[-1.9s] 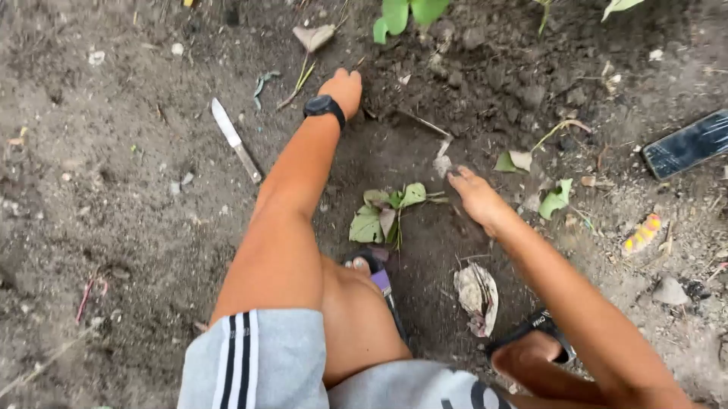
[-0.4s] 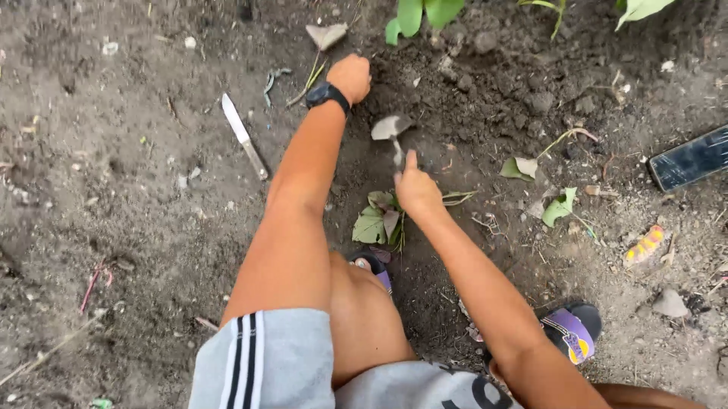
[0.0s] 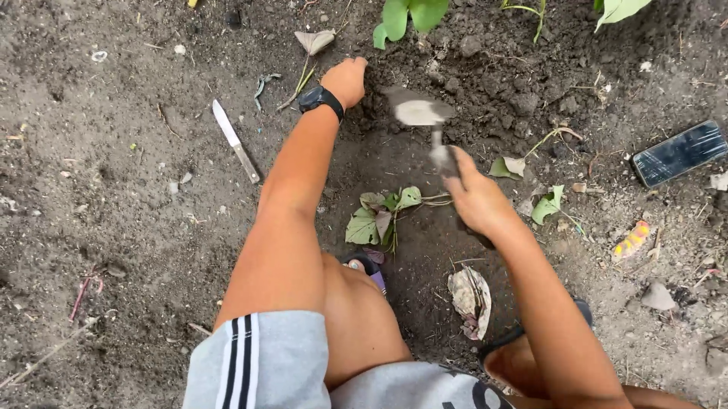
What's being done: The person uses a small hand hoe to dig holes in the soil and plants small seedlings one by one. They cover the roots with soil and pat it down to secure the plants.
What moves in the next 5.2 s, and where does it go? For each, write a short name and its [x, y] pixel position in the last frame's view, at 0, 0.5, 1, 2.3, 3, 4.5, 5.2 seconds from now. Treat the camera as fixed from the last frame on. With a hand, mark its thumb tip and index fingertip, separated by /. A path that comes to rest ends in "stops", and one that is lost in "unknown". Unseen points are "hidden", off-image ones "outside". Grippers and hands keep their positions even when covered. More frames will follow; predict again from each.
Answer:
small metal hand trowel: [438, 148] [437, 156] [432, 135] [415, 90] [427, 48] [480, 127] [459, 133]
left hand: [352, 82]/[361, 70] [379, 101]/[399, 79] [367, 96]/[365, 104] [353, 108]/[359, 67] [359, 121]/[358, 64] [371, 104]/[375, 96] [377, 81]/[370, 82]
right hand: [447, 177]/[455, 147] [435, 182]/[448, 172] [450, 166]/[446, 140] [436, 71]/[436, 81] [464, 41]/[474, 55] [498, 177]/[501, 137] [471, 167]/[475, 135]

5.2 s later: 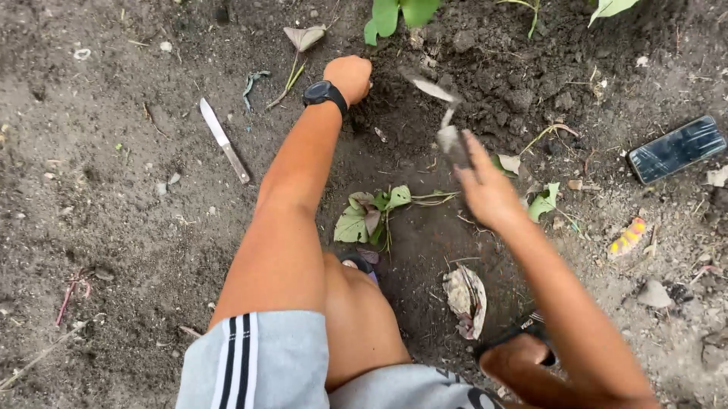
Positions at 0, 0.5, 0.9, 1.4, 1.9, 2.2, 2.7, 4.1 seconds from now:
small metal hand trowel: [447, 131] [401, 145] [418, 152] [396, 145] [441, 146] [437, 155] [402, 140] [405, 138]
left hand: [366, 76]/[359, 77] [361, 77]/[371, 67] [366, 73]/[372, 69] [362, 85]/[369, 83] [378, 94]/[392, 88] [382, 117]/[385, 104] [357, 94]/[358, 90] [367, 78]/[367, 86]
right hand: [459, 166]/[464, 132] [405, 173]/[413, 146] [419, 189]/[430, 166] [405, 176]/[410, 150] [448, 176]/[452, 158] [446, 185]/[451, 164] [412, 158]/[417, 135] [415, 159]/[410, 153]

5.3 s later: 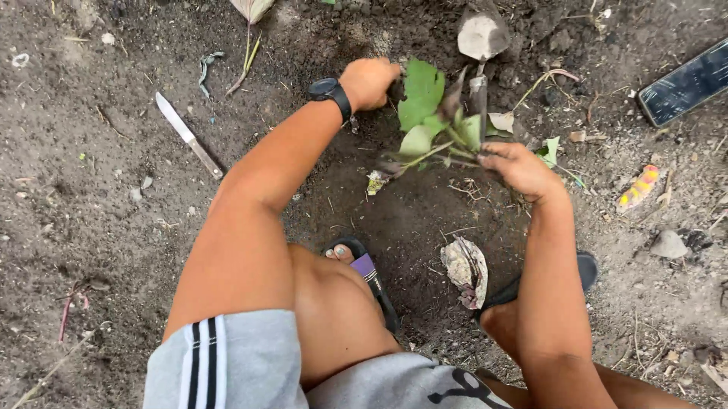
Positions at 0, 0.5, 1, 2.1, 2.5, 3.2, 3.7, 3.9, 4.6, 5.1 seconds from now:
bunch of leafy seedling cuttings: [438, 125] [442, 45] [433, 60] [440, 35] [489, 6] [358, 32] [361, 89] [362, 78] [366, 47] [365, 54]
left hand: [385, 96]/[386, 87] [425, 53]/[421, 39] [401, 16]/[403, 27] [435, 65]/[426, 67] [396, 22]/[398, 41] [325, 99]/[291, 47] [349, 84]/[349, 60] [355, 75]/[356, 67] [353, 74]/[354, 57] [337, 66]/[347, 35]
right hand: [479, 160]/[474, 151] [436, 118]/[435, 107] [445, 130]/[439, 131] [410, 118]/[411, 114] [489, 85]/[490, 82] [367, 72]/[372, 65] [370, 80]/[367, 83] [370, 56]/[365, 68] [430, 28]/outside [418, 56]/outside

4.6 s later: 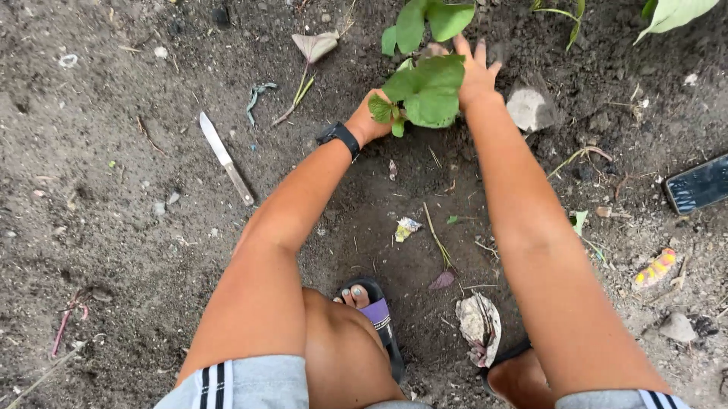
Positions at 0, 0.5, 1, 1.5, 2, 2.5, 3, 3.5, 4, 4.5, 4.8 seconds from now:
bunch of leafy seedling cuttings: [416, 93] [414, 99] [409, 118] [409, 118] [409, 118] [409, 118] [409, 118] [417, 128] [423, 120] [431, 132] [431, 132]
left hand: [400, 117]/[405, 102] [386, 107]/[402, 81] [376, 117]/[392, 68] [385, 130]/[393, 87] [381, 106]/[385, 94] [378, 161]/[369, 94] [388, 122]/[395, 101] [390, 110]/[402, 96] [392, 108]/[396, 98] [391, 108]/[390, 91] [382, 124]/[389, 101]
right hand: [478, 82]/[462, 29] [467, 110]/[477, 59] [433, 134]/[420, 124] [423, 137]/[428, 96] [407, 112]/[410, 96] [432, 167]/[450, 140] [413, 130]/[414, 113] [407, 133]/[415, 131] [424, 115]/[430, 118] [474, 180]/[470, 174] [482, 187]/[483, 181]

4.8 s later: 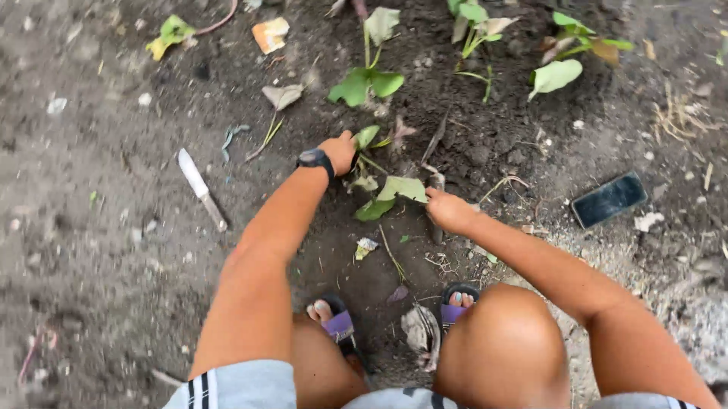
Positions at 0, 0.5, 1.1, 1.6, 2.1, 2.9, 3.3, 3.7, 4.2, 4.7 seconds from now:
small metal hand trowel: [437, 175] [437, 175] [446, 170] [506, 203] [530, 206] [534, 189] [532, 196] [533, 214] [482, 201] [526, 197]
left hand: [342, 159]/[348, 141] [353, 171]/[352, 150] [341, 166]/[336, 151] [454, 154]/[465, 144] [464, 191]/[475, 168] [456, 158]/[455, 147] [471, 140]/[468, 131] [462, 189]/[461, 166] [441, 206]/[434, 175] [437, 207]/[422, 173]
right hand: [428, 212]/[428, 207] [412, 195]/[411, 187] [442, 213]/[463, 183] [492, 233]/[506, 212] [522, 240]/[533, 213] [540, 221]/[544, 199] [534, 232]/[540, 207] [535, 255]/[544, 235] [493, 222]/[495, 194] [529, 227]/[527, 197]

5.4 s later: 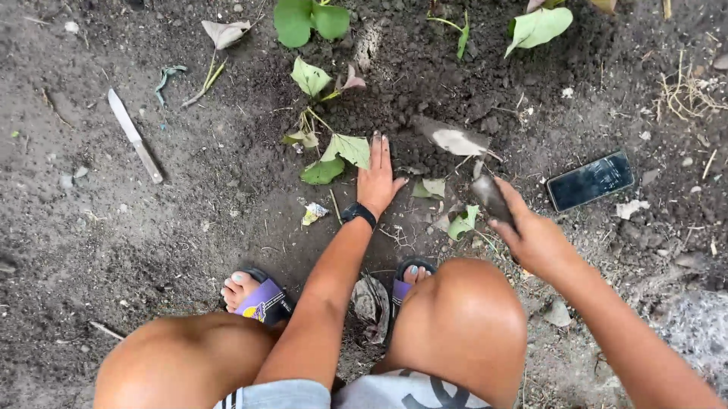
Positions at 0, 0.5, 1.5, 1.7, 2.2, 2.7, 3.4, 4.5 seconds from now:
small metal hand trowel: [480, 177] [428, 180] [442, 155] [436, 167] [428, 178] [439, 144] [462, 165] [453, 184]
left hand: [403, 180]/[386, 140] [405, 180]/[388, 141] [404, 182]/[387, 143] [402, 185]/[386, 144] [402, 185]/[388, 145] [402, 181]/[388, 138] [389, 167]/[376, 127] [399, 129]/[407, 102]
right hand: [484, 226]/[490, 182] [423, 205]/[440, 179] [472, 174]/[452, 149] [457, 194]/[451, 164] [437, 224]/[448, 191] [446, 167]/[455, 156] [470, 209]/[469, 193] [452, 216]/[461, 203]

